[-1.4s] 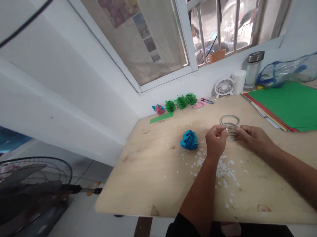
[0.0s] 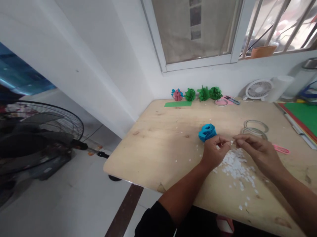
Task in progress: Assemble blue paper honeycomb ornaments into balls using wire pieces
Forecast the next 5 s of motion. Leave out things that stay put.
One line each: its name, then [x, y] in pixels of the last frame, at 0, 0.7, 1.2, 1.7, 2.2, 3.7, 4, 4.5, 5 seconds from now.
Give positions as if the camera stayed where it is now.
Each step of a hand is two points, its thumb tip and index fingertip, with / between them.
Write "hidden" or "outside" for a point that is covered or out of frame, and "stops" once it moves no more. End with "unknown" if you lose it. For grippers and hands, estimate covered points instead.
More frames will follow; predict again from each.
blue paper honeycomb ornament: [208, 132] [208, 132] [208, 132] [208, 132] [213, 136] [221, 144] stops
small piece of white tape: [232, 142] [234, 145] [235, 135] [212, 120] [220, 131] [231, 136] [230, 139] stops
left hand: [231, 144]/[230, 147] [233, 146]/[232, 149] [206, 127]/[209, 133] [199, 127]/[197, 126] [208, 125]/[207, 123] [221, 135]/[220, 130] stops
right hand: [235, 141]/[233, 141] [231, 147]/[235, 150] [233, 135]/[238, 139] [211, 119]/[213, 121] [222, 132]/[222, 135] [231, 137]/[233, 139] [229, 141]/[232, 141] [232, 142]/[234, 143] [232, 142]/[234, 144]

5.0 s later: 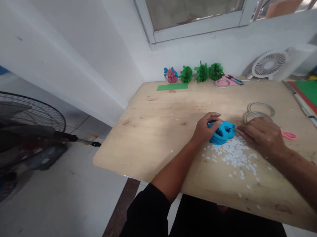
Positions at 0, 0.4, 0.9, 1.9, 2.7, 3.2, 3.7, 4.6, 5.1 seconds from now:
small piece of white tape: [234, 128] [234, 130] [232, 132] [229, 133] [231, 128] [233, 124] [226, 124] [234, 130] hidden
left hand: [222, 121]/[221, 117] [223, 122]/[220, 116] [221, 122]/[220, 115] [221, 123]/[220, 115] [221, 122]/[220, 116] [224, 123]/[220, 117] [226, 124]/[221, 118] [219, 123]/[217, 124] [225, 130]/[219, 121]
right hand: [236, 131]/[238, 132] [236, 132]/[238, 135] [234, 135]/[238, 137] [232, 136]/[232, 138] unknown

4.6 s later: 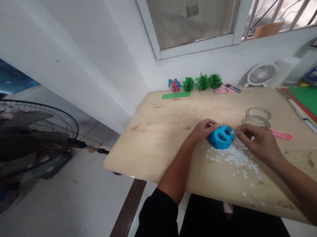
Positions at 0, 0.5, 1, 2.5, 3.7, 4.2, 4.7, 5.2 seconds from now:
left hand: [220, 126]/[218, 127] [225, 131]/[220, 124] [225, 132]/[220, 123] stops
right hand: [236, 132]/[236, 135] [231, 143]/[229, 146] [233, 143]/[231, 145] [232, 145]/[232, 147] [234, 141]/[231, 143] [231, 146]/[232, 150] [230, 148]/[229, 151] [229, 149]/[227, 151]

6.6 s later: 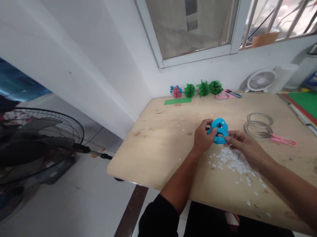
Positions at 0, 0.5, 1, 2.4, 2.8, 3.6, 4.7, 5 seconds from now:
blue paper honeycomb ornament: [218, 131] [221, 131] [225, 132] [228, 128] [228, 129] [227, 129] [225, 129] [224, 130]
left hand: [216, 130]/[214, 121] [218, 129]/[216, 121] [220, 131]/[219, 124] [228, 138]/[225, 141] [227, 138]/[224, 141] [223, 137]/[223, 138] [225, 132]/[226, 131] [223, 132]/[225, 133]
right hand: [223, 136]/[223, 137] [225, 136]/[225, 137] [229, 132]/[226, 133] [229, 134]/[228, 131] [228, 134]/[229, 132] [228, 135]/[228, 132] [225, 140]/[223, 134] [225, 141]/[222, 135]

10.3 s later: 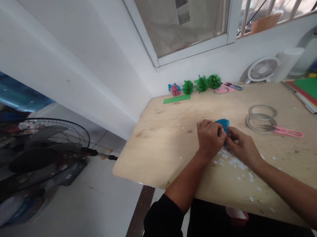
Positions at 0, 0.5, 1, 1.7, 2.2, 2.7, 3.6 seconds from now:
blue paper honeycomb ornament: [223, 126] [223, 126] [222, 128] [223, 130] [223, 128] [223, 129] [227, 133]
left hand: [219, 129]/[222, 130] [218, 129]/[221, 130] [199, 122]/[202, 122] [219, 123]/[221, 121] [225, 124]/[222, 119] [222, 121]/[218, 116] [221, 122]/[221, 115]
right hand: [225, 136]/[221, 131] [226, 136]/[223, 128] [229, 133]/[227, 126] [228, 132]/[227, 125] [228, 132]/[227, 123] [234, 128]/[229, 123] [230, 140]/[231, 120]

